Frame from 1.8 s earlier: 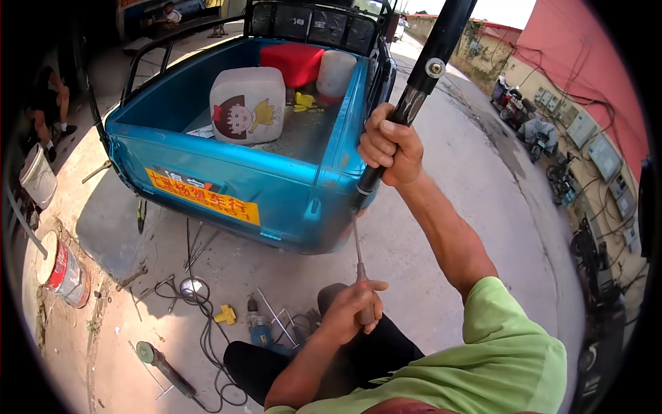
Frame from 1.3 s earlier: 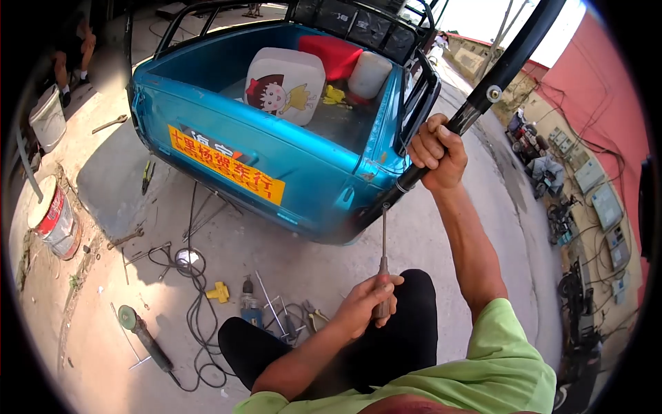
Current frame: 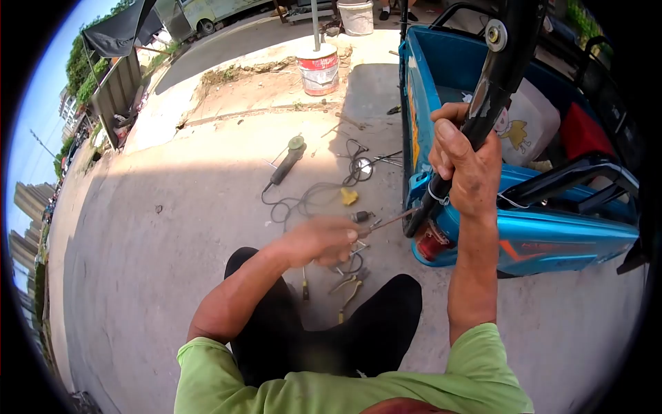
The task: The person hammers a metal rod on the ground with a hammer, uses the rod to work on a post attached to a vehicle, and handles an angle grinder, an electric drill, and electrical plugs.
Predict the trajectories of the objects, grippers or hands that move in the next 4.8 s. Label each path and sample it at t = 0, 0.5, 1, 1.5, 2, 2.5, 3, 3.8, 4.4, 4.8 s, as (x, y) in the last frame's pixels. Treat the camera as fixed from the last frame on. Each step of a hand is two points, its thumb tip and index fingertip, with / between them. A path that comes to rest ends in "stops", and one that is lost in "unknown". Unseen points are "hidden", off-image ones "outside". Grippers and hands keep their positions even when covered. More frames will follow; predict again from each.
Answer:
metal rod tool with brown handle: (366, 231) (367, 227) (371, 215) (370, 209) (360, 220) (364, 209) (358, 222) (370, 215) (373, 226) (377, 222)
left hand: (352, 233)/(361, 236) (346, 225)/(367, 230) (350, 205)/(370, 216) (347, 223)/(367, 203) (348, 218)/(370, 223) (345, 223)/(366, 203) (349, 212)/(367, 226) (357, 226)/(373, 207) (353, 215)/(380, 230) (354, 224)/(379, 231)

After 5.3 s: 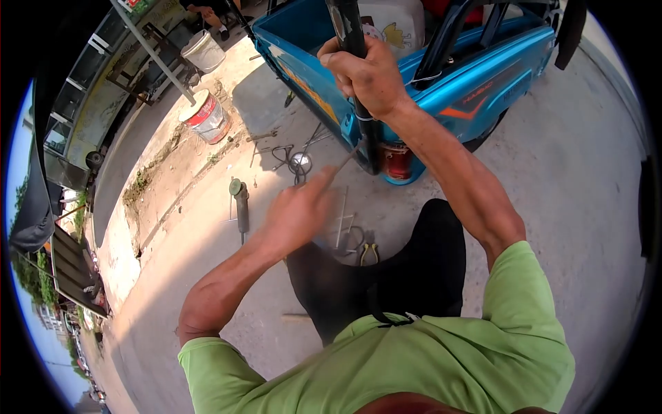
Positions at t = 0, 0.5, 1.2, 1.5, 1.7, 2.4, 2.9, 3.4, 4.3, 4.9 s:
metal rod tool with brown handle: (334, 174) (336, 176) (328, 182) (331, 181) (334, 175) (327, 186) (339, 169) (332, 161) (334, 169) (335, 175)
left hand: (328, 195)/(327, 171) (319, 181)/(337, 177) (319, 185)/(324, 174) (313, 185)/(329, 174) (317, 186)/(331, 175) (306, 180)/(324, 175) (324, 182)/(336, 173) (321, 190)/(330, 161) (326, 201)/(331, 163) (335, 201)/(336, 166)

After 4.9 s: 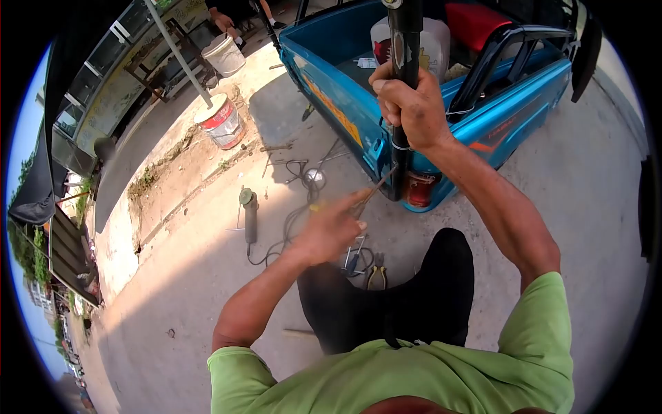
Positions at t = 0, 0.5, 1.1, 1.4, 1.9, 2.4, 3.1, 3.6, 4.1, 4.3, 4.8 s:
metal rod tool with brown handle: (365, 200) (362, 207) (363, 196) (356, 205) (359, 205) (362, 199) (373, 203) (360, 194) (367, 203) (361, 199) (349, 219)
left hand: (363, 226)/(366, 191) (350, 217)/(367, 201) (354, 219)/(359, 191) (349, 212)/(353, 199) (352, 212)/(366, 200) (355, 219)/(361, 192) (371, 220)/(376, 203) (352, 210)/(359, 185) (355, 207)/(368, 203) (357, 211)/(361, 194) (344, 238)/(350, 221)
right hand: (377, 84)/(371, 83) (378, 86)/(374, 90) (377, 95)/(363, 100) (377, 91)/(365, 98) (379, 93)/(369, 97) (380, 92)/(366, 96) (376, 87)/(394, 108) (376, 88)/(372, 97) (372, 91)/(361, 100) (374, 88)/(367, 97) (379, 93)/(367, 101)

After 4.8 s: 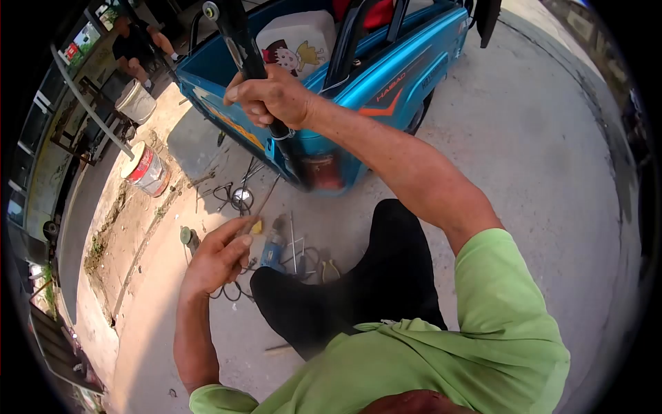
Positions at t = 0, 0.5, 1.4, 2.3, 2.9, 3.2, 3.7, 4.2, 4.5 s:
metal rod tool with brown handle: (252, 218) (201, 241) (180, 247) (264, 255) (272, 231) (271, 218) (280, 214) (275, 210) (266, 211)
left hand: (251, 237)/(256, 221) (206, 236)/(220, 229) (190, 248)/(198, 228) (251, 244)/(271, 235) (276, 248)/(272, 231) (274, 244)/(272, 224) (278, 230)/(278, 210) (269, 228)/(274, 208) (251, 217)/(267, 200)

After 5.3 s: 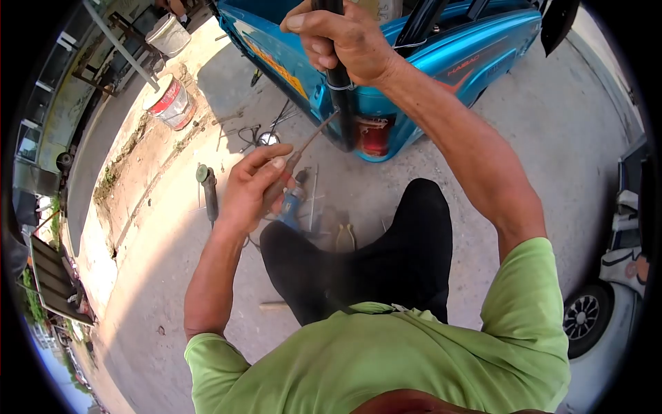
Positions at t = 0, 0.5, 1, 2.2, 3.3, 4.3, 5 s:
metal rod tool with brown handle: (294, 159) (297, 154) (298, 158) (302, 160) (255, 195) hidden (297, 210)
left hand: (284, 165)/(289, 149) (292, 159)/(305, 170) (299, 172)/(290, 158) (303, 171)/(301, 144) (258, 216)/(260, 191) (350, 249)/(347, 248) (310, 220)/(304, 207)
right hand: (291, 17)/(296, 33) (288, 16)/(294, 32) (291, 15)/(291, 24) (292, 15)/(288, 21) (291, 15)/(290, 24) (306, 2)/(308, 27) (288, 1)/(271, 16)

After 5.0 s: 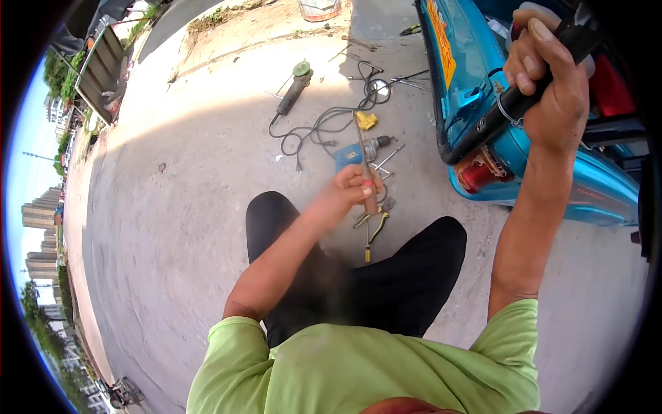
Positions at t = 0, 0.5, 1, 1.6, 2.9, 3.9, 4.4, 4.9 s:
metal rod tool with brown handle: (366, 172) (352, 143) (331, 112) (357, 149) (306, 151) (321, 159) (302, 165) hidden
angle grinder with green disc: (294, 90) (294, 90) (294, 90) (292, 83) (291, 128) (299, 137) (288, 149) (286, 154)
left hand: (369, 190)/(374, 175) (360, 160)/(369, 142) (335, 109)/(337, 110) (291, 92)/(283, 85) (284, 115)/(302, 115) (295, 124)/(308, 132) (283, 136)/(297, 142) (282, 142)/(294, 148)
right hand: (552, 12)/(518, 2) (540, 26)/(509, 12) (349, 143)/(359, 102) (350, 153)/(351, 151) (289, 155)/(300, 144) (307, 172)/(314, 158) (293, 177)/(302, 169) (294, 180)/(300, 172)

